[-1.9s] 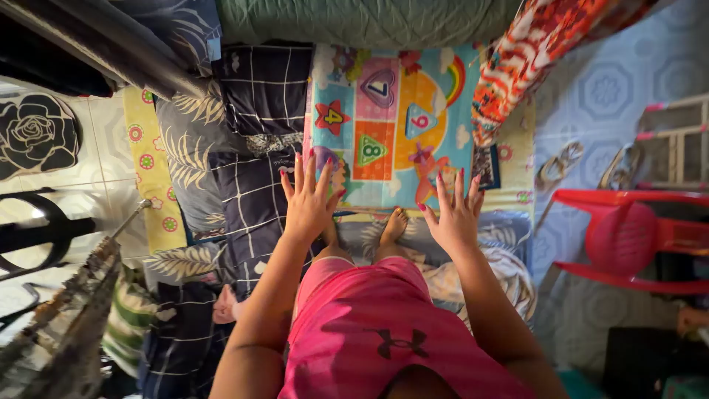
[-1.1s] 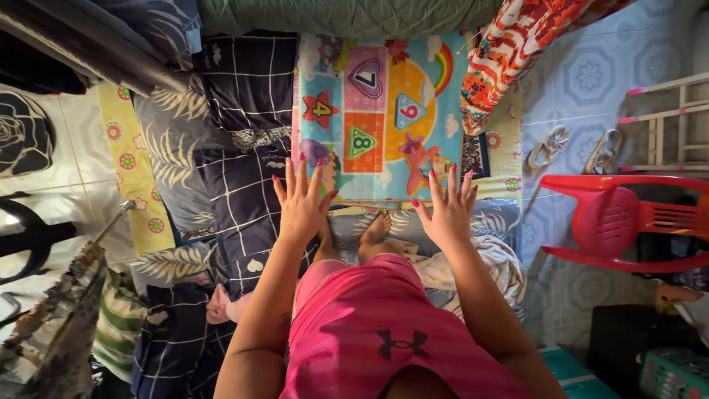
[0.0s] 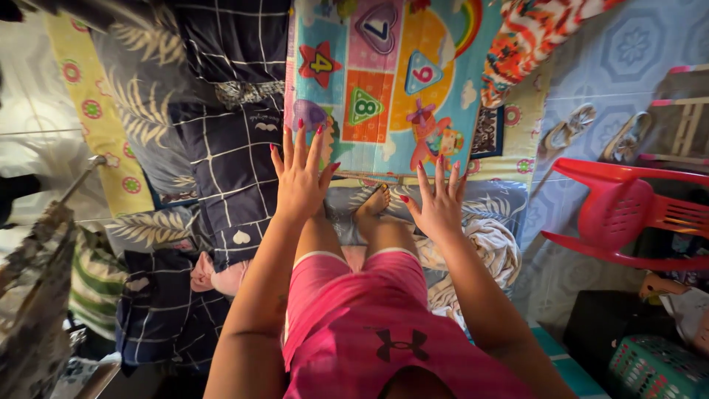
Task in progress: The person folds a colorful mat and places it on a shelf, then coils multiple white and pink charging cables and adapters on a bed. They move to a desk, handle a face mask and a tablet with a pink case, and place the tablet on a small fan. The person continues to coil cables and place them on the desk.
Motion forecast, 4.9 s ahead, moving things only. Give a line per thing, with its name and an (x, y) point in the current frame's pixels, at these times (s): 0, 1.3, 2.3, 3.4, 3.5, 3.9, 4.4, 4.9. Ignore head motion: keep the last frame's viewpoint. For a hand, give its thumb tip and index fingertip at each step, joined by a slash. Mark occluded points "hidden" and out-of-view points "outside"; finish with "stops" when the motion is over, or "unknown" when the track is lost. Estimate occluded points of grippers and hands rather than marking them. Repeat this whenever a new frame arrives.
colorful foam play mat: (385, 83) (391, 92) (361, 159) (380, 144) (386, 133) (390, 131) (562, 189) (503, 192)
left hand: (335, 165)/(318, 133) (349, 117)/(353, 114) (193, 160)/(172, 139) (377, 207)/(341, 167) (370, 187)/(361, 150) (439, 163)/(437, 152) (615, 261)/(638, 235) (484, 146)/(488, 116)
right hand: (404, 197)/(420, 166) (364, 214)/(374, 172) (480, 234)/(483, 214) (437, 197)/(449, 169) (426, 201)/(437, 171) (450, 228)/(453, 196) (518, 289)/(504, 259) (554, 253)/(554, 240)

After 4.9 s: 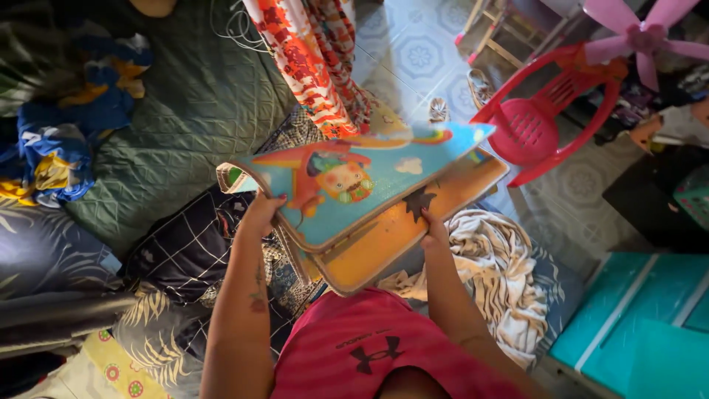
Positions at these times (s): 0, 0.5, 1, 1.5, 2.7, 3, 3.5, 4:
colorful foam play mat: (360, 199) (401, 89) outside hidden outside outside hidden hidden
left hand: (284, 196)/(278, 181) (395, 91)/(425, 39) outside outside outside outside outside (164, 123)/(149, 116)
right hand: (422, 202)/(419, 195) (416, 175)/(418, 162) outside outside outside outside outside (261, 109)/(253, 106)

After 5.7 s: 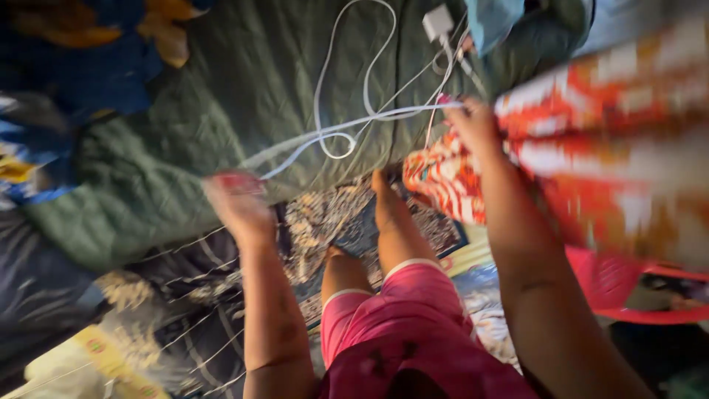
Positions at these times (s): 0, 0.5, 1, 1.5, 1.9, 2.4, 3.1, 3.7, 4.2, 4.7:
white charger with cable: (354, 116) (330, 269) (358, 322) outside outside outside outside outside outside outside
left hand: (244, 181)/(241, 175) (229, 321)/(246, 337) (307, 394)/(322, 395) (395, 294)/(398, 289) outside outside/(334, 373) outside outside/(325, 383) outside/(313, 389) outside/(294, 397)
right hand: (448, 107)/(448, 109) (386, 298)/(377, 258) (382, 253)/(363, 245) outside (394, 266)/(394, 260) (365, 370)/(373, 363) (448, 339)/(427, 305) outside/(322, 396) (367, 382)/outside (378, 373)/outside

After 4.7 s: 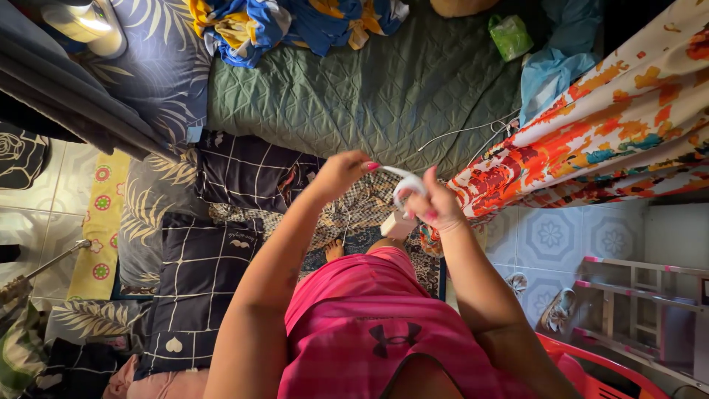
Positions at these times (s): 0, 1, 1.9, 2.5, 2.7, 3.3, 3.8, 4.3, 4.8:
white charger with cable: (404, 203) (398, 194) (418, 188) (425, 192) (408, 189) (405, 195) (427, 182) (423, 186) (458, 151)
left hand: (373, 173)/(375, 168) (391, 194)/(386, 192) (393, 204)/(396, 198) (397, 206)/(400, 203) (391, 184)/(391, 183) (395, 180)/(396, 177) (406, 199)/(399, 194) (415, 212)/(422, 206) (426, 153)/(428, 147)
right hand: (433, 169)/(402, 193) (414, 182)/(390, 201) (461, 167)/(427, 159) (455, 170)/(419, 167) (426, 185)/(402, 194) (420, 195)/(401, 208) (417, 184)/(426, 166) (422, 187)/(421, 191) (475, 127)/(458, 145)

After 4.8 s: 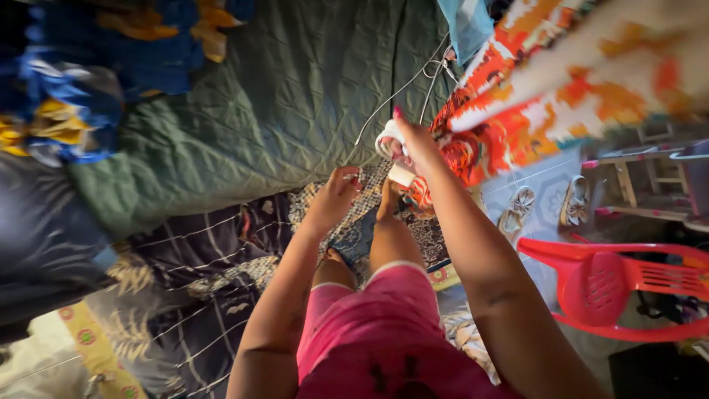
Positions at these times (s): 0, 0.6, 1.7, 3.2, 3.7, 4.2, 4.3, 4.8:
white charger with cable: (394, 153) (490, 96) (429, 120) (436, 114) (440, 102) (440, 82) (441, 79) (419, 18)
thin pale pink cable with clips: (404, 86) (403, 98) (291, 104) (316, 118) stops
pink and white power strip: hidden hidden (367, 38) (364, 42) (370, 36) (366, 59) (366, 52) (363, 37)
left hand: (355, 186)/(355, 172) (420, 83)/(413, 75) (283, 97)/(280, 95) (388, 78)/(390, 88) (366, 23)/(363, 16) (373, 51)/(374, 50) (372, 36)/(373, 34) (371, 14)/(375, 2)
right hand: (400, 117)/(391, 143) (509, 78)/(491, 90) (441, 92)/(428, 107) (436, 96)/(428, 112) (438, 81)/(435, 97) (436, 67)/(432, 79) (440, 63)/(435, 74) (404, 13)/(404, 12)

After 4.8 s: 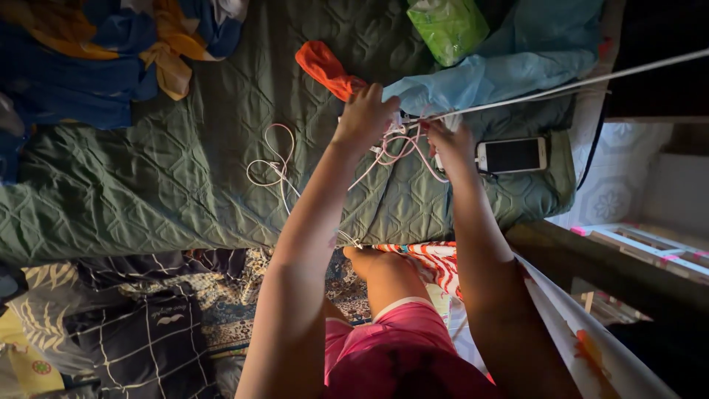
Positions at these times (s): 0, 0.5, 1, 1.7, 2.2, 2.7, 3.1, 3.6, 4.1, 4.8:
white charger with cable: (443, 139) (432, 140) (408, 216) (309, 314) outside outside outside outside outside (255, 341)
small white plug adapter: (393, 114) (390, 106) (387, 99) stops
left hand: (385, 116)/(395, 103) (389, 101)/(391, 94) (383, 205)/(391, 191) (295, 346)/(299, 340) outside outside outside outside outside (245, 338)/(252, 309)
right hand: (427, 128)/(428, 120) (423, 139)/(421, 140) (438, 193)/(415, 203) (337, 301)/(323, 294) (370, 394)/(365, 385) outside outside outside outside (254, 350)/(262, 324)

